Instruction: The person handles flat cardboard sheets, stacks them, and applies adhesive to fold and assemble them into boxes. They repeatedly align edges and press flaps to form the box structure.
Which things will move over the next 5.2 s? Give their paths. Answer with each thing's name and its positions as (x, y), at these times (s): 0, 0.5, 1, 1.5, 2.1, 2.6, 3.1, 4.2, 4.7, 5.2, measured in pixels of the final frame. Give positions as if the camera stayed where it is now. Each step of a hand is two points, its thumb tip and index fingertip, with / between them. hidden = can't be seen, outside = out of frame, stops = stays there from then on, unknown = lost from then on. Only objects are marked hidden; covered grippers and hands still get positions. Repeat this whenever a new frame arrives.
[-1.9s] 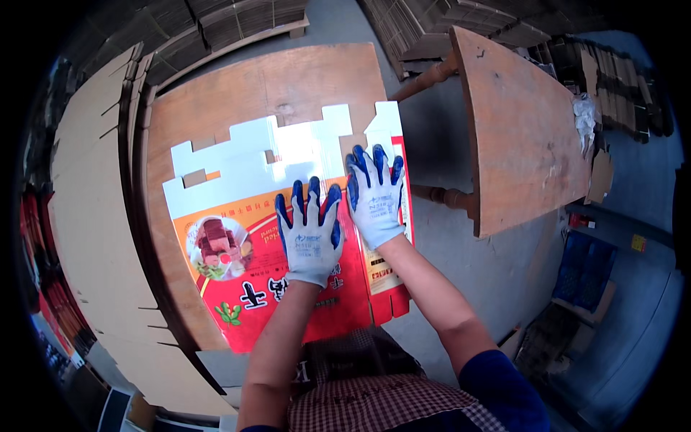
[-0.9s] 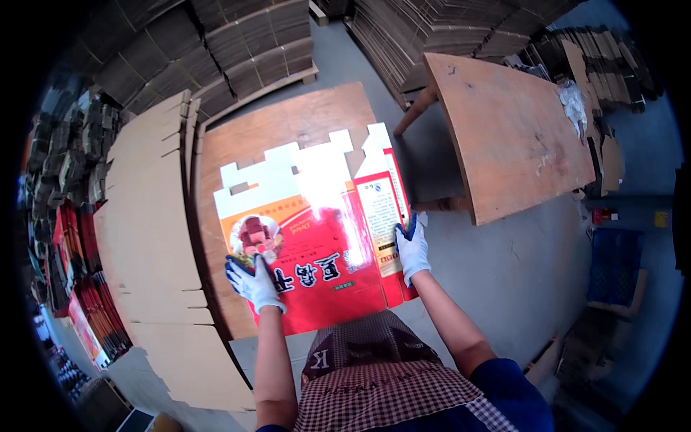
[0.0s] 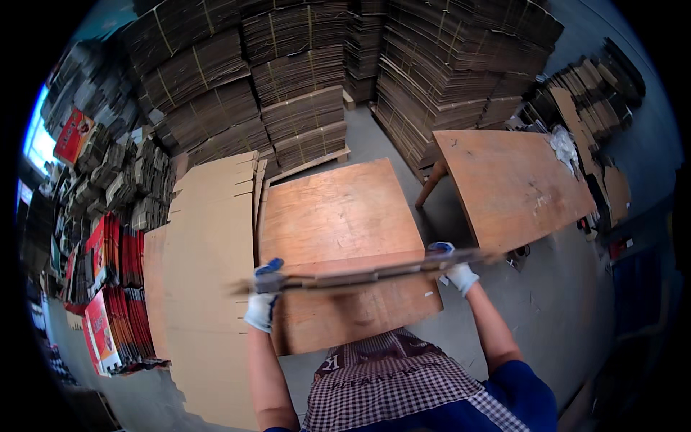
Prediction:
red printed flattened boxes: (362, 276) (316, 267) (278, 282) (214, 331) (161, 271) (143, 245) (143, 231) (135, 224) stops
stack of brown die-cut cardboard sheets: (214, 281) (214, 281) (214, 281) (214, 281) (214, 281) (214, 281) (214, 281) (214, 281) (279, 177) (277, 170)
left hand: (280, 279)/(272, 267) (264, 321)/(255, 311) (294, 360)/(280, 356) (267, 368)/(259, 378) (172, 306)/(155, 310) (121, 284)/(121, 282) (125, 257)/(121, 261) (180, 224)/(182, 220) (245, 215)/(239, 217) (232, 225)/(222, 227)
right hand: (432, 262)/(432, 250) (398, 251)/(396, 234) (319, 220)/(309, 215) (263, 314)/(231, 299) (188, 255)/(185, 258) (165, 216)/(165, 219) (167, 222)/(177, 211) (224, 222)/(235, 218) (347, 223)/(360, 226) (340, 221)/(346, 223)

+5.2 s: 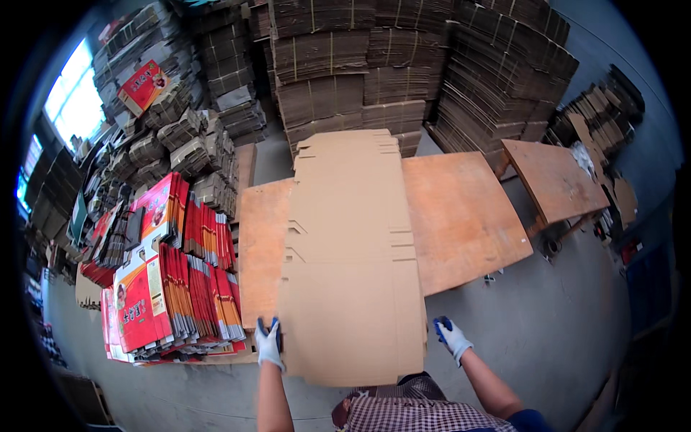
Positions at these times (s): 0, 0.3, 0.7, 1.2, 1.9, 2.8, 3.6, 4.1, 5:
stack of brown die-cut cardboard sheets: (351, 254) (348, 249) (349, 228) (340, 231) (333, 247) (371, 252) (450, 246) (445, 222) (433, 250)
left hand: (279, 324)/(263, 320) (289, 379)/(289, 378) (314, 374)/(320, 370) (312, 393)/(313, 386) (312, 405)/(316, 397) (274, 349)/(277, 348) (251, 276)/(257, 259) (227, 288)/(249, 256) (232, 261)/(236, 246)
right hand: (434, 325)/(438, 321) (435, 246)/(434, 244) (396, 162)/(401, 159) (355, 134)/(361, 138) (361, 151)/(365, 154) (461, 160)/(455, 161) (548, 194)/(536, 190) unknown

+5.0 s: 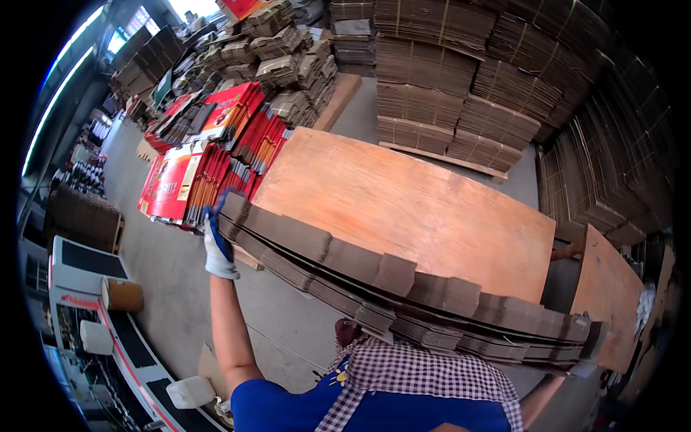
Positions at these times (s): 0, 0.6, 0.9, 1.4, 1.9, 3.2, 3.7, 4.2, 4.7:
stack of brown die-cut cardboard sheets: (399, 297) (413, 313) (471, 307) (471, 299) (472, 297) (498, 316) (483, 302) (469, 288) (499, 309)
left hand: (201, 210)/(221, 193) (363, 315)/(369, 236) (362, 298)/(365, 215) (342, 285)/(343, 219) (345, 286)/(347, 219) (347, 288)/(348, 221) (347, 278)/(357, 222) (336, 279)/(337, 215) (342, 291)/(351, 224)
right hand: (587, 332)/(586, 317) (582, 339)/(577, 324) (581, 341)/(578, 320) (598, 398)/(605, 366) outside (567, 328)/(577, 305) (593, 386)/(605, 381) (574, 349)/(585, 337) (572, 339)/(567, 317)

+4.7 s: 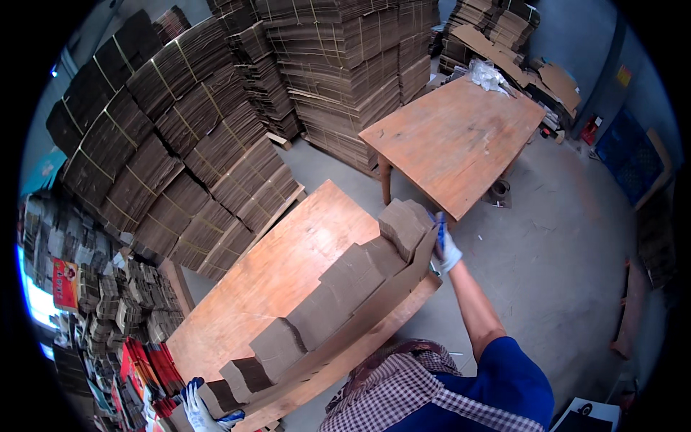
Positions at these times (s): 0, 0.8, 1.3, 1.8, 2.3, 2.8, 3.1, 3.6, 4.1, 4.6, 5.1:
stack of brown die-cut cardboard sheets: (324, 313) (352, 302) (448, 272) (523, 189) (514, 128) (512, 140) (518, 138) (515, 140) (516, 127) stops
glue brush: hidden hidden (508, 90) (508, 90) (508, 90) (508, 90) (508, 90) (508, 90) (508, 90) (502, 84) (496, 84)
left hand: (241, 414)/(198, 383) (250, 390)/(208, 362) (307, 353)/(255, 325) (422, 270)/(381, 238) (467, 122)/(430, 114) (485, 115)/(466, 122) (491, 116)/(473, 124) (492, 109)/(478, 118) (493, 106)/(475, 112) (488, 113)/(471, 118) (488, 114)/(473, 119)
right hand: (441, 212)/(418, 208) (438, 234)/(424, 231) (520, 232)/(508, 222) (568, 172)/(558, 161) (575, 123)/(564, 130) (566, 124)/(564, 136) (559, 114)/(561, 126) (559, 121)/(560, 132) (510, 94)/(509, 94) (502, 90)/(500, 89) (495, 90)/(492, 88)

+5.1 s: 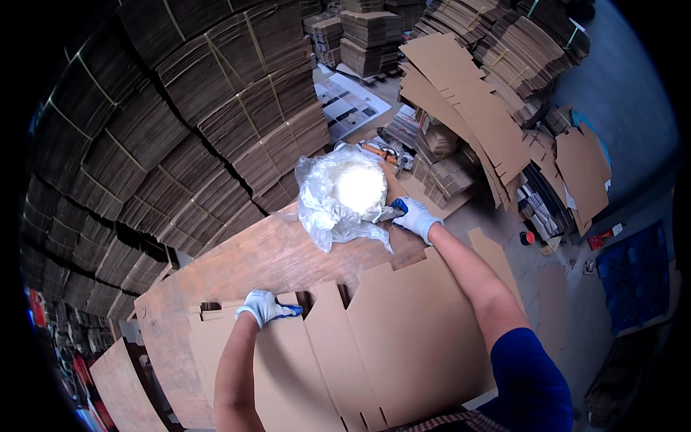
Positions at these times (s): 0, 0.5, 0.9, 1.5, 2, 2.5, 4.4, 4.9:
stack of brown die-cut cardboard sheets: (351, 340) (366, 338) (371, 338) (386, 333) (380, 330) (349, 346) (329, 364) (336, 344)
left hand: (298, 313)/(271, 308) (296, 314)/(269, 309) (284, 311)/(260, 304) (264, 305)/(246, 302) (278, 308)/(256, 300) (200, 349)/(198, 351) (428, 333)/(410, 307) (454, 311)/(439, 284)
right hand: (391, 219)/(391, 207) (499, 250)/(507, 242) (499, 289)/(494, 293) (489, 280)/(485, 280) (497, 292)/(497, 285) (515, 264)/(506, 270) (455, 245)/(448, 235) (456, 243)/(447, 235)

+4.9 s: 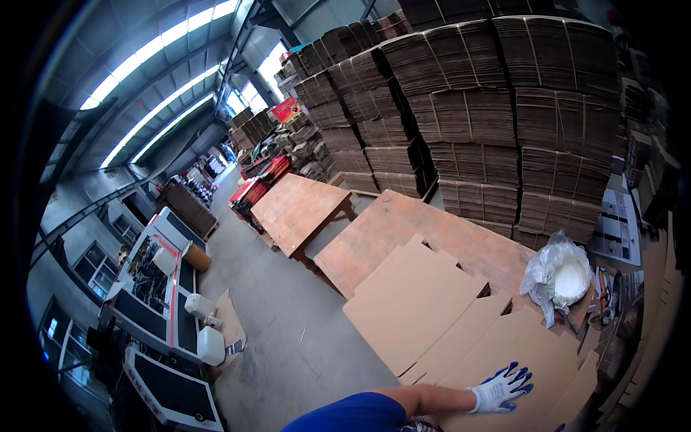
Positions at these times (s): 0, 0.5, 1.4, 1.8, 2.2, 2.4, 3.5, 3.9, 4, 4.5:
stack of brown die-cut cardboard sheets: (459, 335) (461, 334) (465, 346) (467, 343) (464, 348) (483, 347) (499, 381) (512, 401) (516, 402) (519, 400)
left hand: (511, 408)/(530, 384) (510, 406)/(530, 381) (504, 414)/(525, 391) (502, 412)/(523, 389) (497, 413)/(519, 390) (510, 425)/(532, 405) (593, 386)/(607, 363) (590, 365)/(595, 345) (592, 371)/(602, 353) outside/(559, 427)
right hand: (565, 380)/(567, 375) (565, 383)/(565, 378) (567, 393)/(566, 389) (568, 402)/(566, 399) (562, 419)/(559, 415) outside outside outside outside outside

